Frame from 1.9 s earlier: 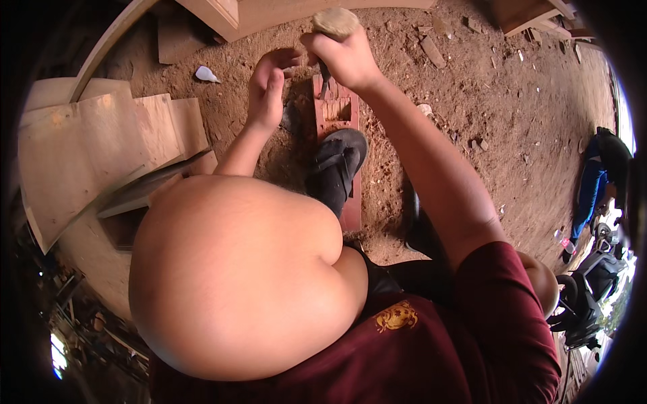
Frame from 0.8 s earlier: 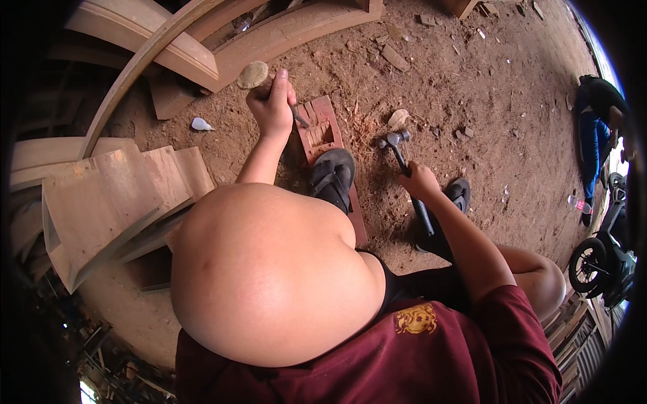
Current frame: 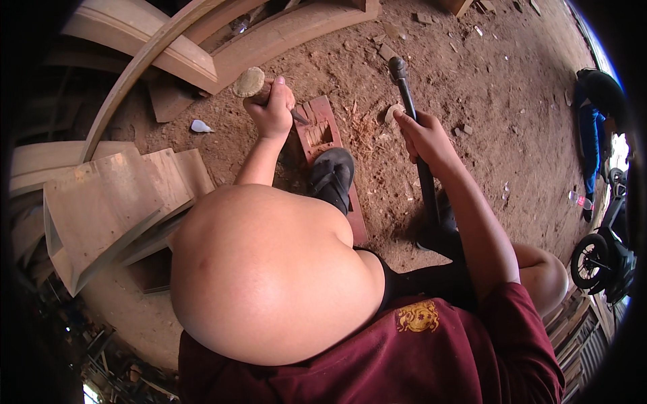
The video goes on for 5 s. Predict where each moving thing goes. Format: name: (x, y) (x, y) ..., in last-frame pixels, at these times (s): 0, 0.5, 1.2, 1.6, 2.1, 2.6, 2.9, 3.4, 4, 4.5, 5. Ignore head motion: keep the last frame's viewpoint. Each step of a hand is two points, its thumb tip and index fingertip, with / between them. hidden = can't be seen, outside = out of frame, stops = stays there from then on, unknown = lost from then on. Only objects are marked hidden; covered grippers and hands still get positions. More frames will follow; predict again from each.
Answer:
wooden-handled chisel: (272, 99) (279, 99) (297, 97) (304, 103) (282, 103) (249, 90) (272, 91) (281, 89) (302, 86) (305, 87) (268, 81)
black-handled ball-peen hammer: (416, 128) (413, 122) (499, 48) (368, 27) (393, 133) (415, 116) (413, 115) (416, 110) (355, 80) (367, 93) (434, 130)
left hand: (282, 78)/(282, 91) (295, 82)/(292, 91) (315, 83)/(315, 90) (323, 92)/(322, 97) (296, 84)/(295, 93) (252, 67)/(252, 86) (282, 69)/(280, 90) (298, 72)/(294, 93) (321, 74)/(320, 83) (324, 78)/(323, 84) (275, 58)/(273, 75)
right hand: (397, 118)/(402, 129) (400, 109)/(398, 125) outside/(420, 11) (343, 28)/(355, 55) (377, 112)/(380, 135) (401, 91)/(400, 120) (401, 92)/(400, 121) (407, 91)/(402, 122) (329, 74)/(348, 72) (338, 86)/(354, 81) (418, 104)/(422, 126)

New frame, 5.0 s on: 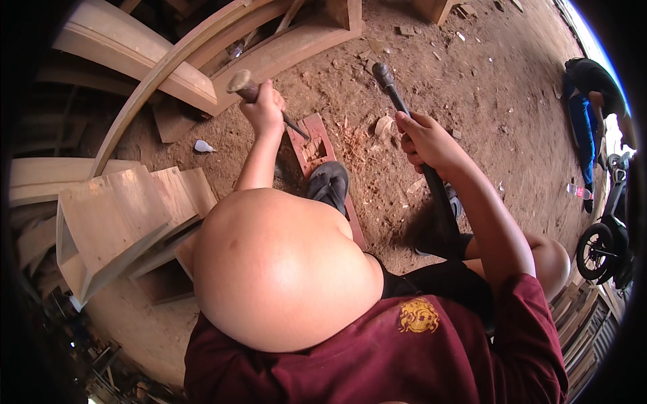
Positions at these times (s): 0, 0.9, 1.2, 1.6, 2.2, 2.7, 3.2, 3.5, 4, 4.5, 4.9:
wooden-handled chisel: (264, 102) (297, 119) (307, 118) (298, 107) (269, 100) (294, 97) (298, 99) (303, 94) (284, 107) stops
black-handled ball-peen hammer: (416, 136) (448, 58) (351, 117) (355, 111) (415, 114) (405, 98) (337, 84) (355, 46) (418, 116) (406, 108) (409, 102)
left hand: (269, 81)/(268, 97) (313, 106)/(312, 112) (325, 103)/(323, 110) (319, 96)/(317, 99) (274, 77)/(271, 93) (312, 85)/(308, 100) (314, 90)/(311, 104) (320, 88)/(318, 101) (297, 94)/(294, 106) (302, 93)/(299, 108) (302, 94)/(300, 109)
right hand: (398, 113)/(404, 134) (441, 8)/(416, 40) (329, 117)/(344, 110) (335, 102)/(342, 81) (392, 94)/(400, 114) (384, 83)/(389, 107) (309, 89)/(330, 88) (286, 27)/(319, 34) (398, 95)/(405, 119) (387, 91)/(393, 117) (389, 85)/(396, 113)

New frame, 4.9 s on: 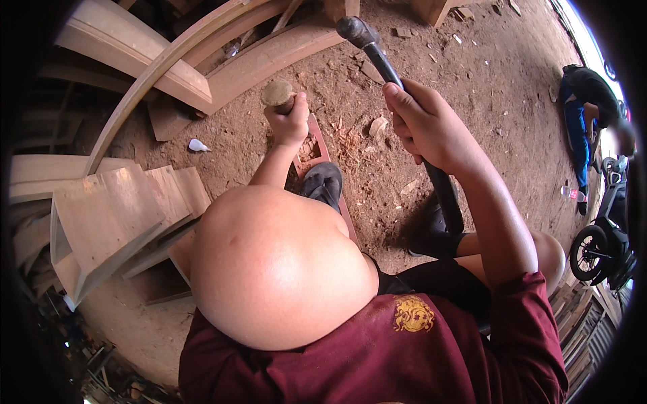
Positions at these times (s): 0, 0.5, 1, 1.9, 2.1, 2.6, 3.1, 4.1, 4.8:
wooden-handled chisel: (285, 106) (299, 96) (305, 97) (279, 120) (279, 122) (270, 129) (278, 112) (274, 125) (297, 113)
black-handled ball-peen hammer: (407, 104) (360, 98) (358, 105) (516, 163) (511, 165) (507, 164) (510, 162) (453, 50) (361, 118)
left hand: (300, 93)/(298, 109) (317, 86)/(317, 95) (320, 87)/(319, 97) (290, 110)/(288, 116) (293, 114)/(290, 117) (278, 128)/(271, 115) (296, 95)/(291, 103) (287, 106)/(286, 114) (310, 98)/(306, 95)
right hand: (388, 87)/(394, 115) (343, 100)/(358, 93) (335, 103)/(352, 99) (510, 144)/(507, 161) (504, 148)/(501, 166) (502, 146)/(497, 161) (504, 143)/(501, 163) outside/(390, 8) (336, 116)/(352, 116)

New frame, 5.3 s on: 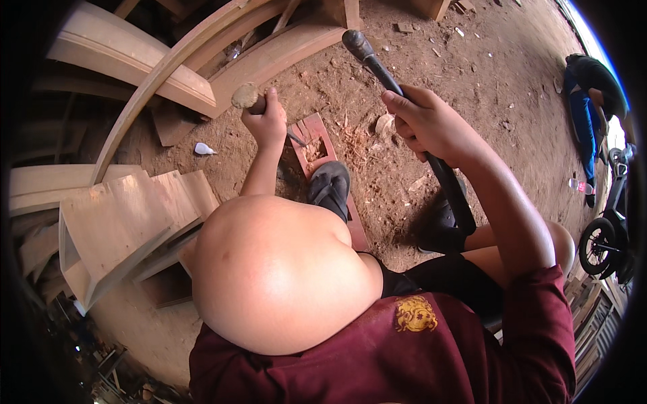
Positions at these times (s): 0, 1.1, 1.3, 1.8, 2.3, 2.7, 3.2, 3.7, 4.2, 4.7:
wooden-handled chisel: (264, 110) (271, 116) (271, 120) (271, 121) (280, 116) (284, 116) (290, 114) (275, 119) (264, 128) (278, 128)
black-handled ball-peen hammer: (412, 115) (390, 111) (389, 109) (386, 112) (385, 113) (310, 56) (342, 119) (403, 131) (385, 128) (382, 128)
left hand: (273, 88)/(271, 106) (283, 97)/(283, 110) (283, 99)/(282, 113) (282, 100)/(282, 112) (289, 98)/(289, 110) (299, 101)/(295, 102) (308, 101)/(305, 101) (286, 101)/(284, 110) (277, 107)/(275, 116) (290, 110)/(291, 119)
right hand: (385, 97)/(396, 118) (361, 97)/(376, 120) (362, 97)/(377, 120) (357, 100)/(374, 126) (353, 101)/(372, 126) (300, 96)/(315, 81) (316, 101)/(335, 91) (380, 105)/(388, 126) (365, 105)/(376, 129) (360, 110)/(371, 133)

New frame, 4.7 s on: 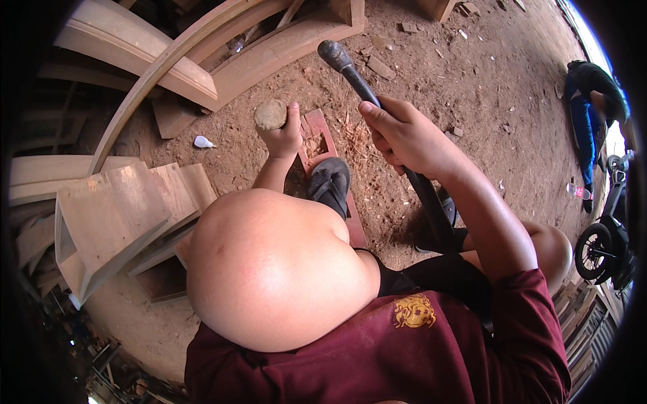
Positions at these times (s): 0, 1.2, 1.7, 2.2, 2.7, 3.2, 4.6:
wooden-handled chisel: (279, 122) (286, 115) (273, 94) (266, 109) (285, 104) (269, 119) (299, 112)
black-handled ball-peen hammer: (386, 124) (349, 118) (525, 147) (529, 157) (509, 149) (479, 57) (365, 119)
left hand: (292, 104)/(292, 113) (303, 100)/(299, 101) (273, 72)/(271, 86) (275, 84)/(274, 102) (290, 92)/(291, 105) (284, 100)/(287, 111) (314, 96)/(311, 97)
right hand: (365, 106)/(374, 129) (334, 99)/(341, 94) (506, 154)/(511, 147) (523, 170)/(526, 158) (485, 152)/(490, 146) outside/(424, 9) (339, 108)/(358, 107)

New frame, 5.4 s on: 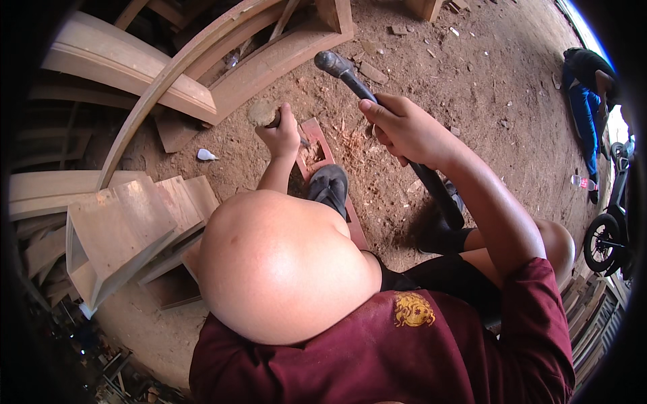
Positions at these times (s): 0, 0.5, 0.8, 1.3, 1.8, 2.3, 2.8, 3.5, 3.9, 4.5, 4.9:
wooden-handled chisel: (274, 121) (286, 121) (302, 116) (300, 119) (273, 120) (281, 119) (286, 116) (278, 117) (270, 124) (274, 123) (279, 115)
black-handled ball-peen hammer: (388, 124) (437, 57) (364, 116) (392, 133) (447, 142) (440, 142) (342, 116) (446, 146) (510, 160) (507, 163) (487, 163)
left hand: (286, 105)/(288, 115) (301, 105)/(301, 110) (318, 107)/(316, 107) (311, 105)/(310, 109) (282, 101)/(287, 118) (293, 101)/(295, 112) (301, 103)/(302, 108) (286, 99)/(287, 110) (277, 103)/(280, 119) (281, 104)/(280, 116) (292, 102)/(294, 111)
right hand: (363, 104)/(375, 125) outside (336, 108)/(353, 111) (368, 132)/(380, 138) (426, 122)/(437, 141) (417, 119)/(428, 141) (317, 98)/(328, 92) (416, 142)/(431, 153) (500, 139)/(500, 157) (497, 140)/(499, 160) (473, 143)/(476, 161)

